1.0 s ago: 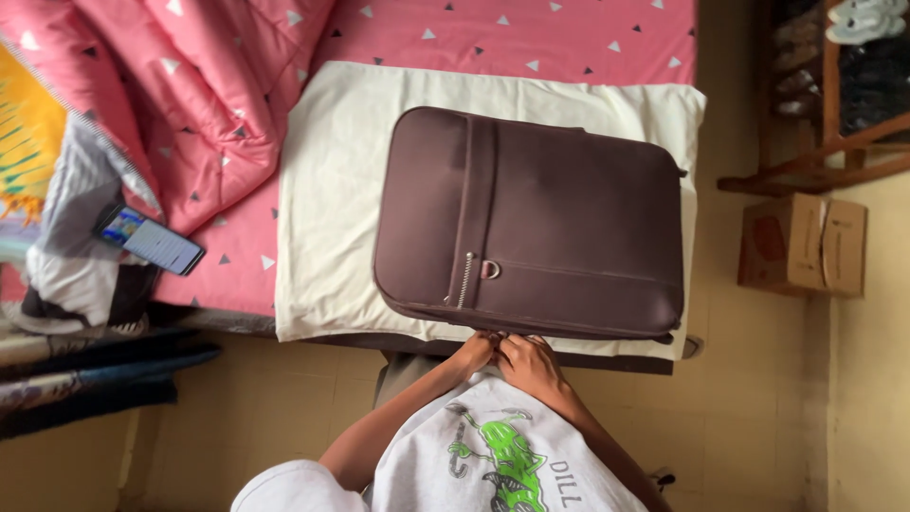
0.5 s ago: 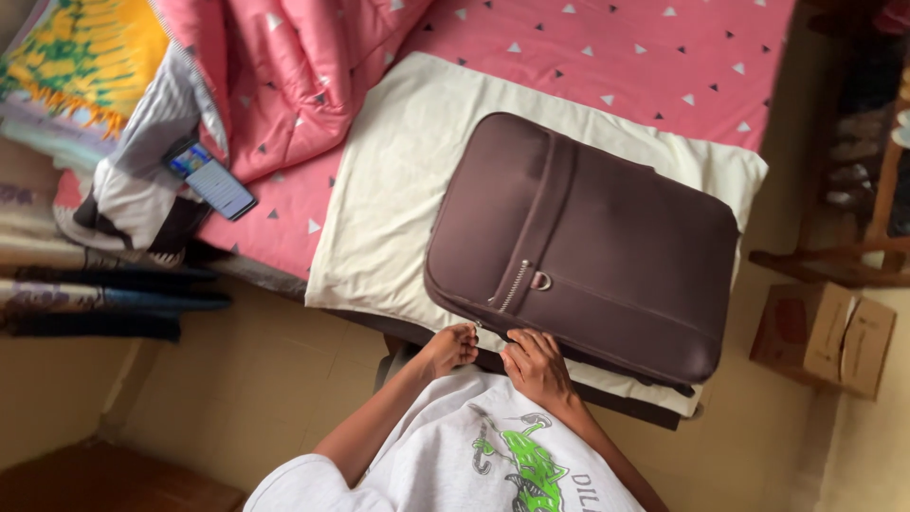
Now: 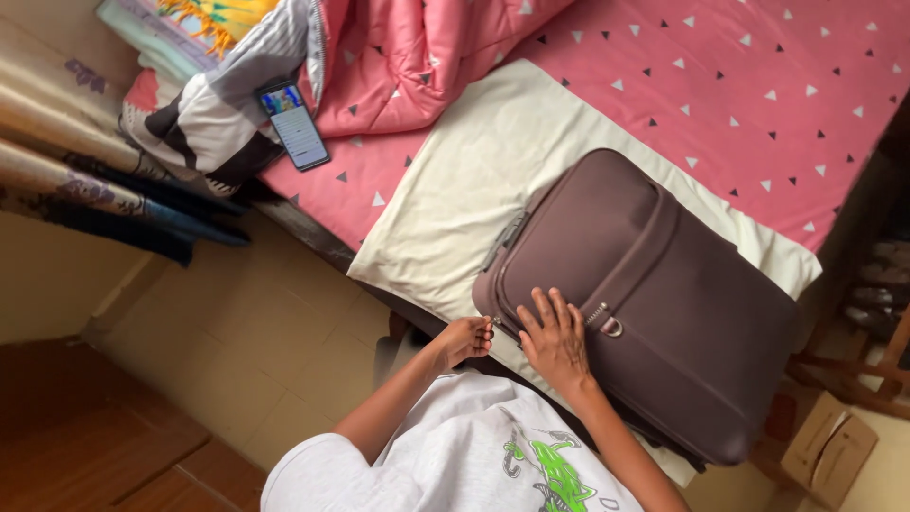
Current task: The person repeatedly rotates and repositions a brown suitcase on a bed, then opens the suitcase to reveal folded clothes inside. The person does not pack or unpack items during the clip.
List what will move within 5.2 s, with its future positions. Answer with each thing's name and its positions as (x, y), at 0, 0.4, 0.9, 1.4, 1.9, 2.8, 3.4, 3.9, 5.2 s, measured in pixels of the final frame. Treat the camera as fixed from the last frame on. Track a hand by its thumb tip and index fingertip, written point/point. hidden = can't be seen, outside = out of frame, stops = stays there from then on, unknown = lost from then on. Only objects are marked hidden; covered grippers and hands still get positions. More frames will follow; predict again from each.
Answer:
brown suitcase: (636, 302) (620, 295) (613, 281) (615, 268) (623, 274) (614, 253) (624, 259) (626, 266) (685, 309)
left hand: (488, 317)/(487, 331) (478, 296)/(477, 308) (483, 279)/(483, 289) (505, 254)/(506, 264) (506, 251)/(507, 266) (588, 202)/(564, 173) (587, 195)/(566, 165) (593, 213)/(608, 178) (619, 250)/(631, 234)
right hand: (522, 334)/(522, 308) (508, 321)/(508, 290) (506, 309)/(508, 280) (484, 261)/(492, 243) (505, 247)/(510, 248) (577, 164)/(583, 167) (642, 176)/(653, 184) (633, 164)/(635, 164) (684, 368)/(734, 361)

